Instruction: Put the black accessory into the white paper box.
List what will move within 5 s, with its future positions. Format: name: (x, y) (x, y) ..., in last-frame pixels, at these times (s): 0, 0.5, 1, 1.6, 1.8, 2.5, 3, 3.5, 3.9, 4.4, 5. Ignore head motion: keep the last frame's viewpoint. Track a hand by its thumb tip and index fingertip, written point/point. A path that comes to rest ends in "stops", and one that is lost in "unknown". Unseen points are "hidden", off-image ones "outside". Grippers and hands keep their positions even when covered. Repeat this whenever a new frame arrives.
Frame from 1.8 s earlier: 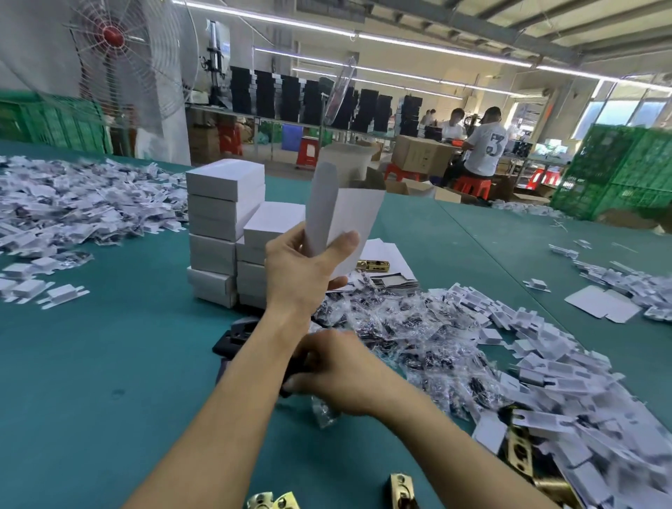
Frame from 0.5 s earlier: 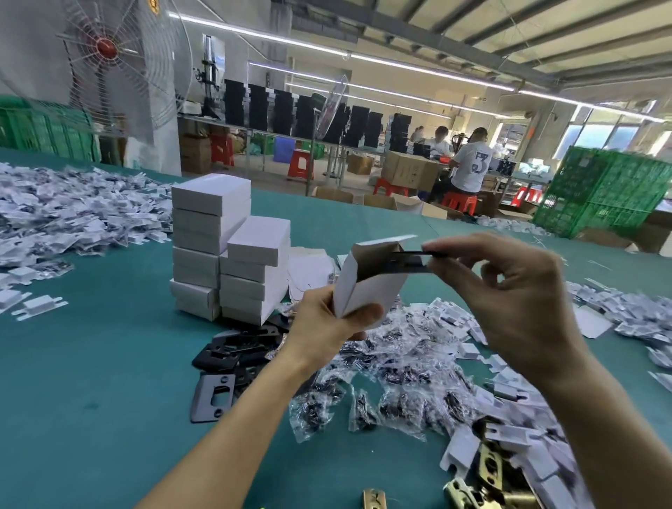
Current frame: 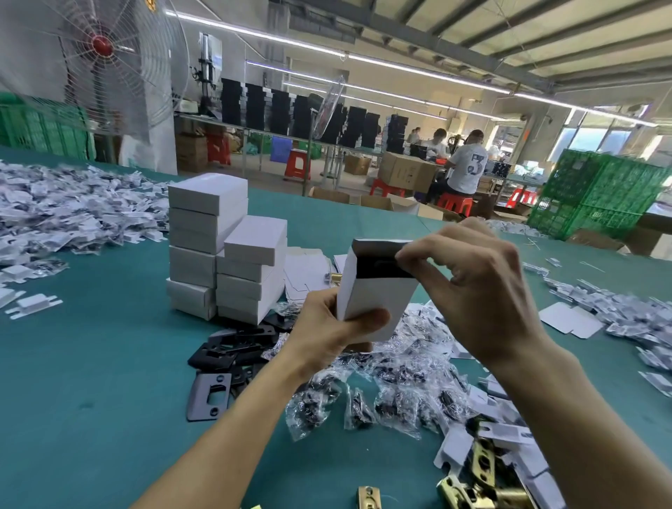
white paper box: (376, 294) (376, 304) (350, 277) (363, 289) (380, 300) (381, 313) (382, 333) (380, 353) (378, 355) stops
small bag of screws: (395, 402) (395, 402) (391, 401) (422, 289) (406, 266) hidden hidden hidden hidden hidden hidden
left hand: (384, 320)/(380, 303) (388, 321)/(384, 311) (365, 290)/(354, 286) (375, 305)/(366, 298) (386, 324)/(382, 307) (392, 327)/(389, 317) (393, 339)/(392, 323) (389, 334)/(377, 298) (385, 332)/(381, 314) (392, 330)/(366, 309) (377, 308)/(380, 305)
right hand: (406, 258)/(405, 260) (396, 268)/(385, 262) (388, 427)/(382, 376) (428, 295)/(424, 266) (410, 266)/(412, 256) (383, 300)/(383, 289) (402, 325)/(400, 304) (401, 338)/(390, 325) (412, 325)/(407, 314) (405, 323)/(402, 315) (402, 324)/(397, 322)

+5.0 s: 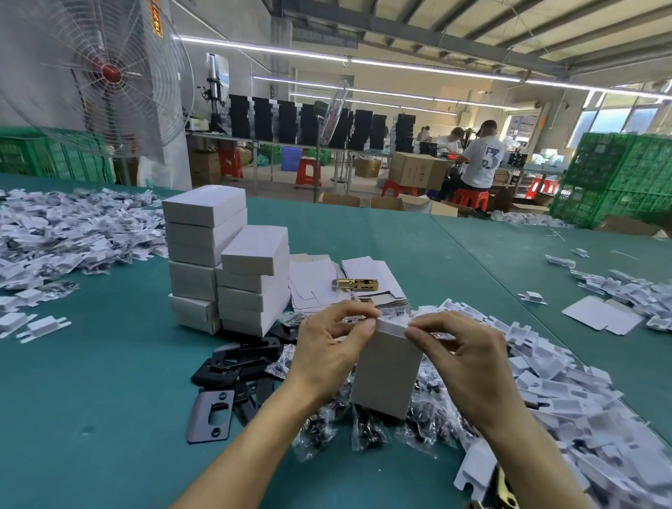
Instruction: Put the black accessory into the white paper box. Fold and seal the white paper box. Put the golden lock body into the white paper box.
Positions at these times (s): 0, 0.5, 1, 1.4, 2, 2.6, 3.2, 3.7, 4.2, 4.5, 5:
white paper box: (386, 369) (385, 367) (399, 307) (264, 211) (258, 232) (257, 226) stops
white paper box: hidden hidden (374, 270) (374, 270) (374, 270) (374, 270) (374, 270) (369, 269) (387, 271) (402, 266) (389, 247)
left hand: (381, 315)/(384, 311) (393, 326)/(374, 311) (426, 348)/(375, 277) (298, 221)/(229, 213) (274, 265)/(251, 231) (288, 253)/(260, 221) (338, 326)/(332, 335) (339, 326)/(329, 339) (340, 327)/(331, 339) (339, 326)/(330, 338) (345, 319)/(331, 327)
right hand: (409, 331)/(404, 329) (401, 343)/(402, 333) (438, 305)/(431, 299) (405, 319)/(393, 300) (397, 321)/(387, 311) (395, 345)/(389, 342) (412, 291)/(401, 290) (384, 295)/(398, 299) (415, 293)/(416, 294) (415, 285)/(423, 287) (402, 275)/(406, 274)

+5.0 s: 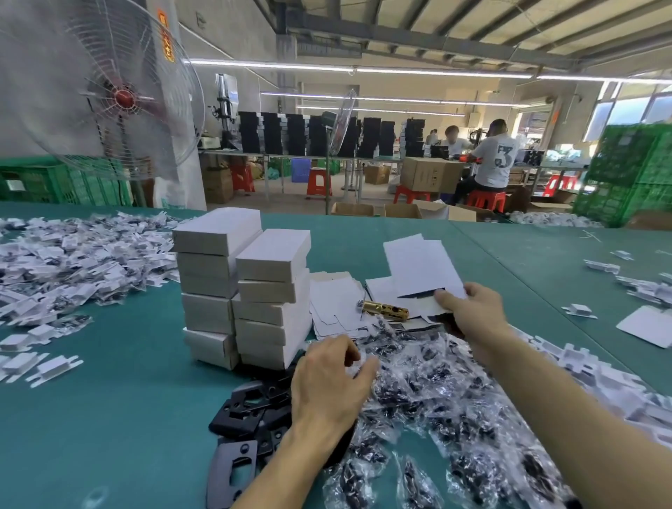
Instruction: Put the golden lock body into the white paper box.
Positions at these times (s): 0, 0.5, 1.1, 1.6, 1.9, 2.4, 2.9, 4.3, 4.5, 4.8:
white paper box: (423, 268) (371, 318) (327, 319) (336, 320) (428, 329) (433, 351) (434, 358) (410, 359) (422, 370) (406, 360)
left hand: (377, 352)/(361, 361) (389, 289)/(398, 299) (384, 317)/(355, 287) (423, 335)/(394, 302) (405, 320)/(320, 261) (455, 373)/(415, 334) (459, 376)/(413, 302) (452, 377)/(399, 287) (438, 392)/(408, 279) (432, 371)/(399, 301)
right hand: (435, 295)/(440, 294) (409, 375)/(397, 385) (402, 355)/(415, 323) (399, 337)/(386, 321) (476, 325)/(465, 303) (409, 358)/(429, 286) (420, 337)/(419, 307) (410, 360)/(401, 318) (427, 352)/(419, 320) (393, 357)/(393, 335)

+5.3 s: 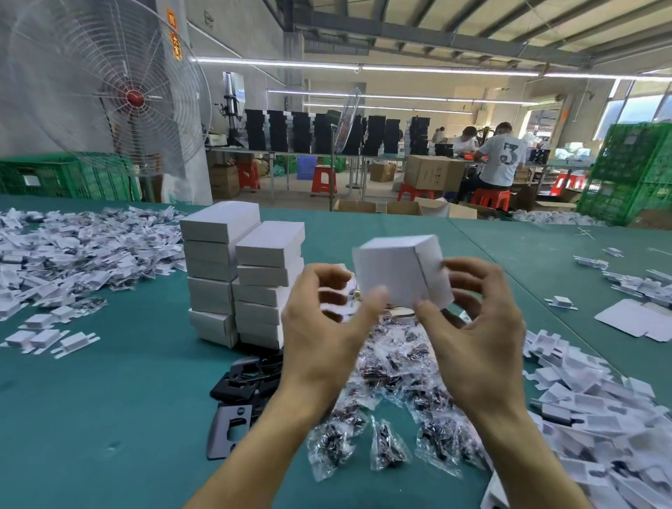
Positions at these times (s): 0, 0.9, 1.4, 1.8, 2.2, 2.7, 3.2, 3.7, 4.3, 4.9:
white paper box: (402, 273) (321, 253) (365, 260) (357, 268) (367, 281) (367, 281) (374, 286) (350, 273) (341, 267) (333, 259)
brass door latch: hidden hidden outside outside outside outside outside (444, 507) (445, 484) (445, 484)
brass door latch: hidden hidden outside outside outside outside outside outside outside (266, 489)
brass door latch: hidden hidden outside outside outside outside outside (328, 470) (341, 445) (341, 445)
brass door latch: hidden hidden outside outside outside outside outside outside (434, 503) (434, 503)
left hand: (389, 290)/(352, 272) (370, 294)/(308, 248) (407, 311)/(348, 250) (395, 316)/(338, 265) (402, 331)/(347, 277) (401, 332)/(346, 276) (409, 337)/(353, 280) (389, 320)/(330, 271) (379, 311)/(320, 265) (373, 303)/(313, 258)
right hand: (414, 297)/(441, 264) (377, 376)/(371, 358) (446, 503)/(452, 469) outside/(466, 496) (427, 456)/(446, 451) (405, 498)/(397, 473) outside (324, 456)/(346, 444) outside (246, 482)/(279, 450)

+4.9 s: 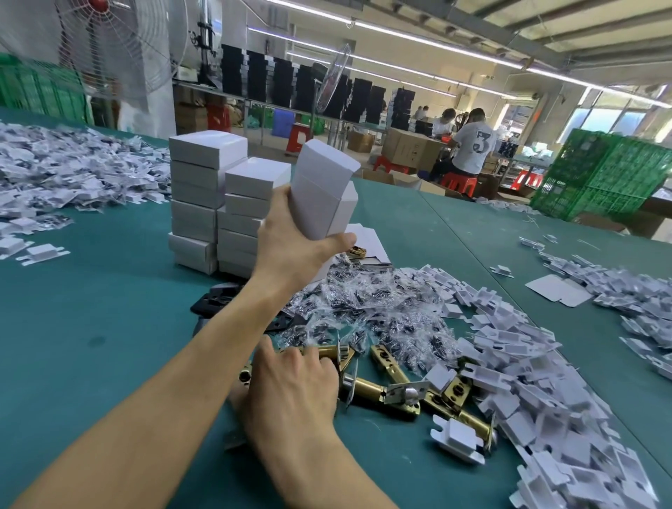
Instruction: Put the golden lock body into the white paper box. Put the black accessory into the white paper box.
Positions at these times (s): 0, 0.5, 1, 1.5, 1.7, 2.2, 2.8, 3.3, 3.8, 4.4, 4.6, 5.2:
white paper box: (323, 191) (326, 198) (348, 242) (349, 287) (348, 284) (356, 283) (363, 287) (368, 266) (378, 264) (375, 267) (376, 267) (375, 258)
brass door latch: (395, 374) (398, 333) (402, 289) (418, 218) (421, 219) (407, 221) (392, 219) hidden hidden hidden hidden hidden
brass door latch: (245, 380) (259, 388) stops
left hand: (354, 233)/(305, 188) (357, 239)/(308, 193) (352, 281)/(330, 234) (371, 306)/(380, 263) (369, 311)/(380, 276) (383, 309)/(384, 256) (382, 304)/(383, 279) (380, 284)/(379, 262) (391, 270)/(380, 206) (394, 294)/(366, 215) (394, 297)/(367, 214) (397, 280)/(361, 230)
right hand: (230, 369)/(258, 349) (354, 325)/(354, 320) (397, 282)/(406, 252) (412, 222)/(447, 192) (414, 217)/(451, 189) (389, 227)/(420, 203) (375, 238)/(391, 232) (392, 236)/(393, 226) (406, 238)/(397, 235) (416, 225)/(418, 222) (419, 226)/(413, 217) (399, 244)/(398, 240)

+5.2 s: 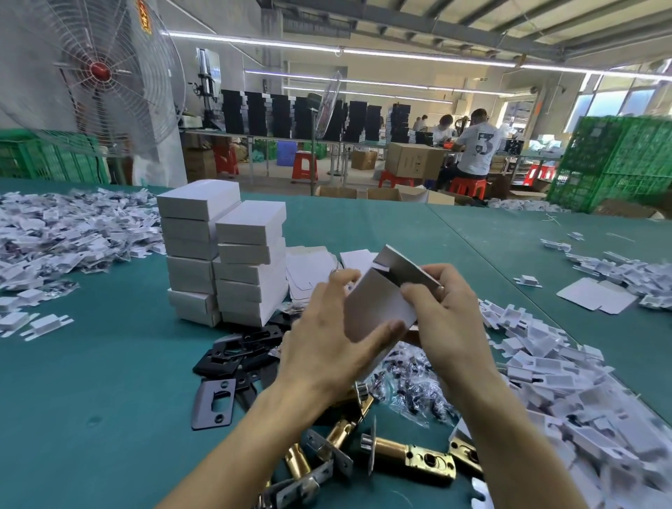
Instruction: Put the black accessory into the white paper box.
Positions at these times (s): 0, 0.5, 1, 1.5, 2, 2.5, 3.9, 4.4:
white paper box: (380, 299) (384, 292) (375, 290) (362, 287) (366, 288) (364, 295) (368, 316) (361, 300)
white plastic insert: hidden hidden hidden hidden hidden (397, 305) (363, 269) hidden
left hand: (407, 325)/(361, 269) (397, 333)/(375, 265) (375, 336)/(355, 243) (376, 326)/(341, 239) (373, 333)/(340, 240) (368, 341)/(343, 253) (419, 341)/(361, 286) (396, 331)/(345, 281)
right hand: (405, 281)/(403, 277) (412, 295)/(397, 264) (417, 290)/(398, 296) (506, 376)/(492, 381) (515, 364)/(487, 362) (396, 290)/(394, 267) (379, 253)/(360, 262) (378, 282)/(372, 294)

